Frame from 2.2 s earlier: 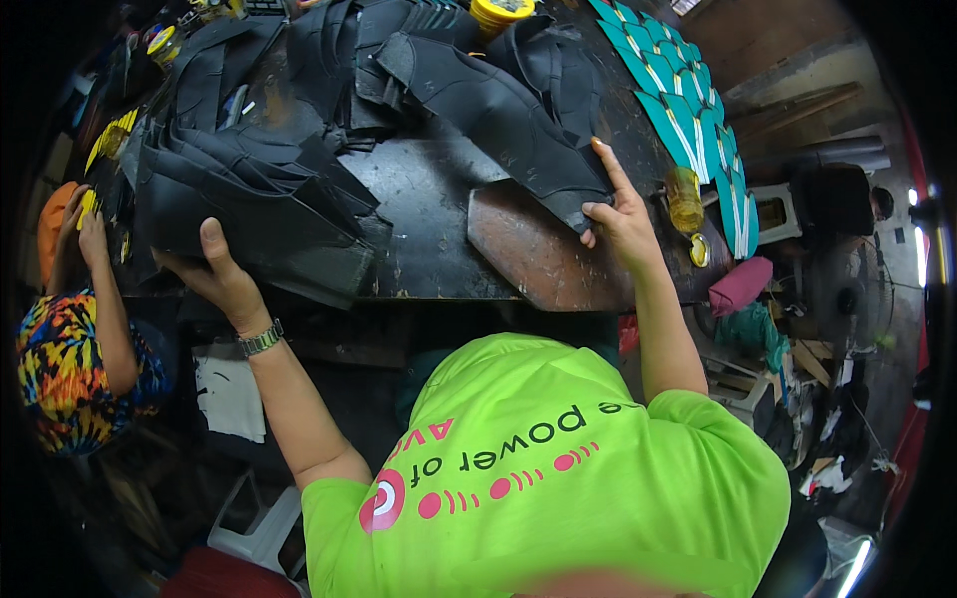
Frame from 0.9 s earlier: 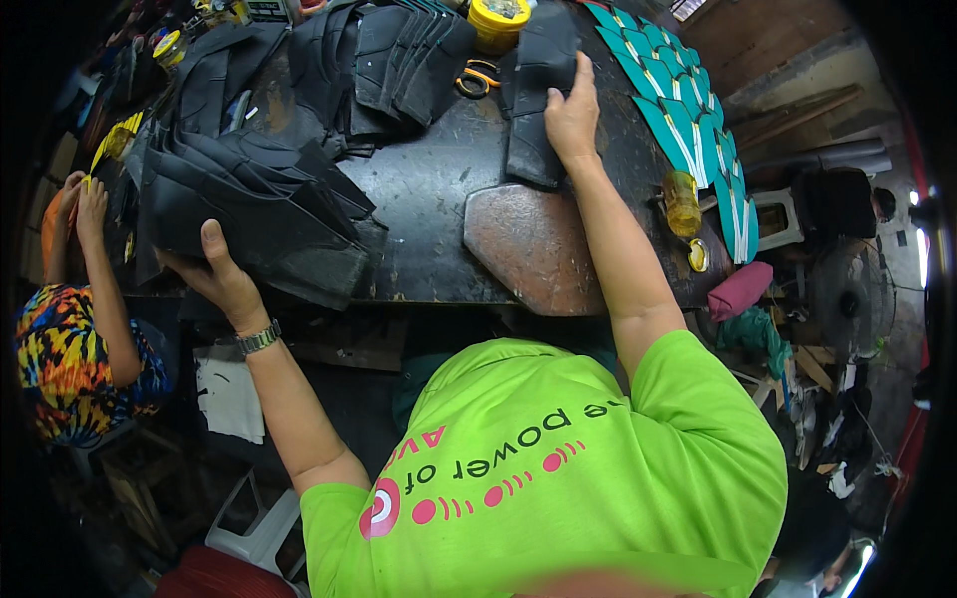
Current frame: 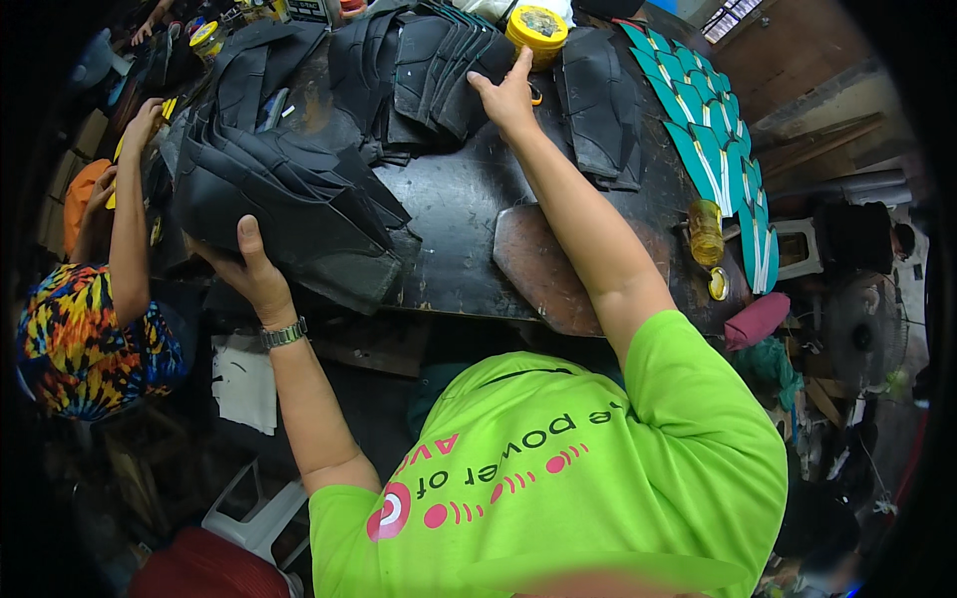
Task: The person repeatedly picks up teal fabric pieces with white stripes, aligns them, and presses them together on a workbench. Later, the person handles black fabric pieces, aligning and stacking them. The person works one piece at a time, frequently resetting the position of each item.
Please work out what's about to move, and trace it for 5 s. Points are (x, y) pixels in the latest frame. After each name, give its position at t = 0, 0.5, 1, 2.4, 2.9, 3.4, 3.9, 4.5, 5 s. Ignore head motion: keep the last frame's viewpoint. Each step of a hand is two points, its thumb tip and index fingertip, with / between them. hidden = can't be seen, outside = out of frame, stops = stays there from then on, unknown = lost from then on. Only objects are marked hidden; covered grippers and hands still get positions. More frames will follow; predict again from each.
stack of black fabric shoe uppers: (292, 212) (291, 212) (292, 209) (293, 234) (299, 242) (295, 260) (301, 240) (294, 228) (279, 262)
black fabric shoe upper: (476, 87) (475, 81) (495, 77) (283, 185) (287, 186) hidden hidden hidden hidden
black fabric shoe upper: hidden hidden (456, 78) (460, 80) (488, 52) (236, 171) (250, 189) (272, 166) (220, 173)
left hand: (241, 215)/(194, 204) (243, 214)/(192, 201) (249, 209)/(196, 200) (240, 222)/(198, 204) (231, 227)/(198, 203) (229, 230)/(205, 200) (247, 219)/(155, 251) (232, 188)/(186, 149) (187, 195)/(173, 179)
right hand: (462, 76)/(529, 43) (458, 61)/(534, 40) (496, 52)/outside (447, 69)/(514, 47) (494, 68)/(531, 23) (308, 205)/(216, 145) (303, 179)/(319, 57) (300, 154)/(346, 46) (259, 221)/(239, 101)

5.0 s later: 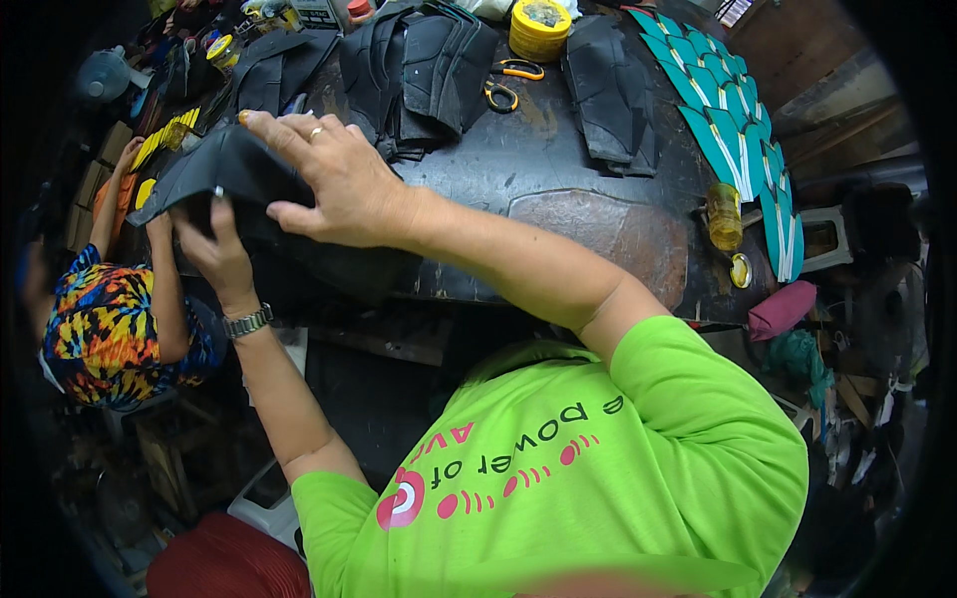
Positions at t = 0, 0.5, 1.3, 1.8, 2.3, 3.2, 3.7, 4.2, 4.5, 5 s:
stack of black fabric shoe uppers: (299, 251) (295, 263) (309, 251) (308, 257) (311, 260) (310, 252) (295, 247) (302, 230) (304, 233) (306, 239)
black fabric shoe upper: (239, 172) (278, 212) (308, 214) (306, 218) (310, 222) (309, 214) hidden hidden hidden hidden
black fabric shoe upper: (456, 75) (456, 75) (453, 63) (516, 62) (600, 70) (608, 87) stops
black fabric shoe upper: hidden hidden hidden (434, 80) (434, 80) (465, 77) (256, 186) (298, 192) stops
black fabric shoe upper: hidden hidden hidden hidden hidden (422, 77) (422, 77) (420, 65) (418, 66) (410, 26)
left hand: (209, 194)/(196, 180) (262, 181)/(239, 150) (252, 187)/(229, 162) (247, 195)/(225, 171) (247, 196)/(226, 173) (250, 187)/(203, 162) (205, 172)/(183, 165) (204, 170)/(156, 176) (206, 176)/(209, 150) (228, 167)/(199, 148)
right hand: (276, 213)/(248, 107) (298, 230)/(332, 77) (445, 44)/(502, 23) (507, 32)/outside (560, 70)/(629, 35) (444, 53)/(496, 16) (307, 209)/(304, 84) (425, 62)/(471, 20) (425, 66)/(465, 25) (431, 15)/outside

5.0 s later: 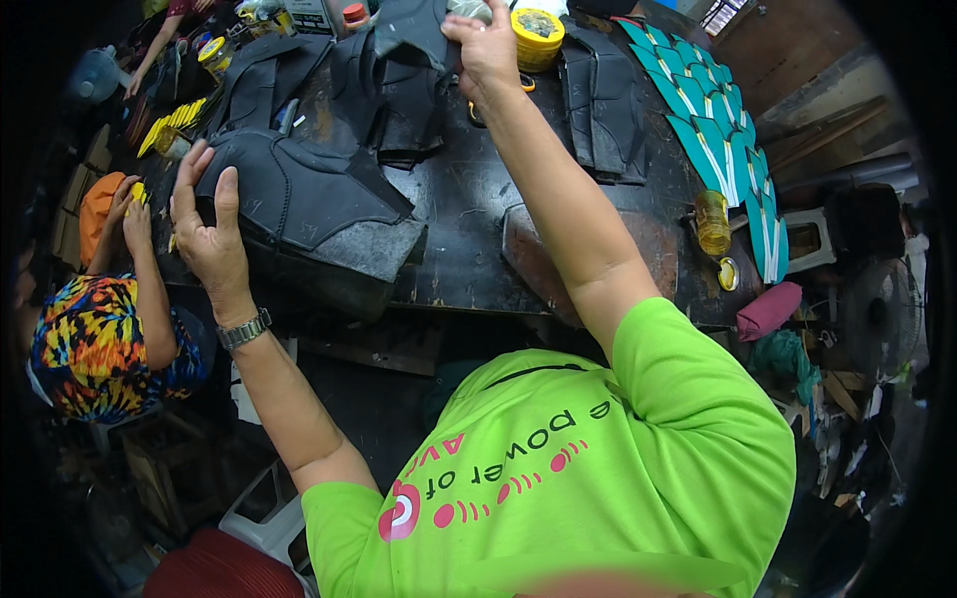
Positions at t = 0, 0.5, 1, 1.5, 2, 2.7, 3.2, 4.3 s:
black fabric shoe upper: (411, 37) (267, 180) (290, 209) (294, 191) (300, 192) (296, 188) (297, 188) hidden
black fabric shoe upper: hidden (408, 77) (408, 77) (420, 84) (592, 84) (597, 102) stops
black fabric shoe upper: hidden hidden hidden hidden (407, 97) (398, 96) (415, 96) (247, 208)
left hand: (227, 168)/(198, 147) (248, 176)/(118, 187) (199, 205)/(193, 170) (239, 179)/(201, 159) (233, 180)/(196, 161) (237, 181)/(199, 163) (239, 177)/(200, 161) (179, 238)/(153, 205)
right hand: (433, 27)/outside (326, 181)/(294, 103) (386, 101)/(422, 38) (427, 76)/(450, 26) (603, 89)/(640, 54) (402, 85)/(415, 38) (419, 81)/(435, 35) (285, 208)/(266, 126)

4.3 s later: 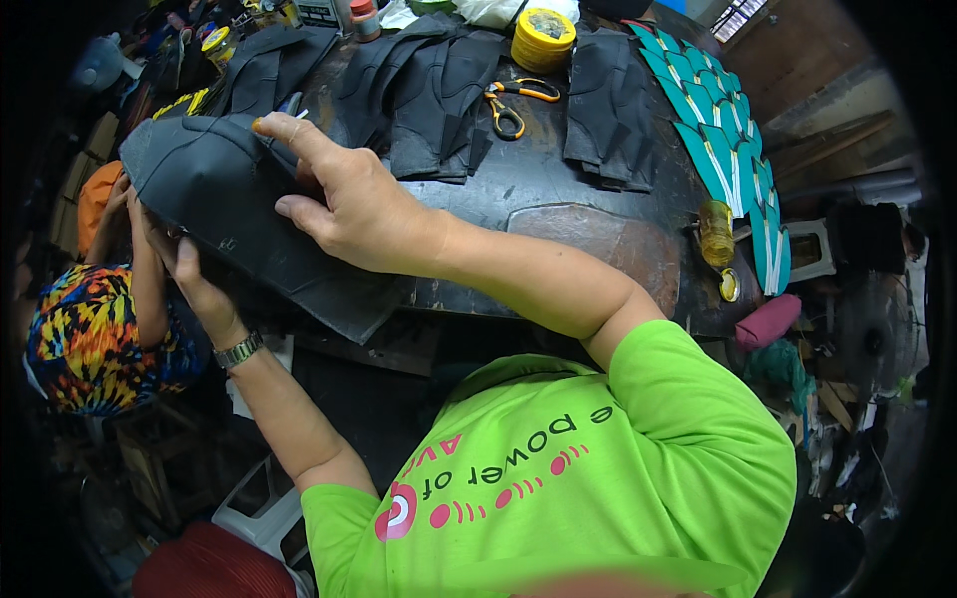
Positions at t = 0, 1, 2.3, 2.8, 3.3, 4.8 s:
stack of black fabric shoe uppers: hidden (300, 231) (295, 235) (298, 235) (280, 239) (280, 240)
black fabric shoe upper: (247, 209) (298, 211) (296, 213) (295, 211) hidden hidden
black fabric shoe upper: (423, 108) (397, 98) (435, 123) (461, 98) (227, 175) (220, 166)
black fabric shoe upper: (374, 87) (374, 87) (425, 133) (475, 151) stops
left hand: (176, 238)/(150, 201) (230, 197)/(188, 162) (220, 194)/(185, 161) (222, 194)/(185, 161) (174, 215)/(177, 179) (198, 206)/(175, 191)
right hand: (286, 209)/(267, 124) (359, 110)/(405, 44) (455, 164)/(462, 77) (480, 144)/(515, 44) (236, 243)/(210, 114) (245, 251)/(234, 115)

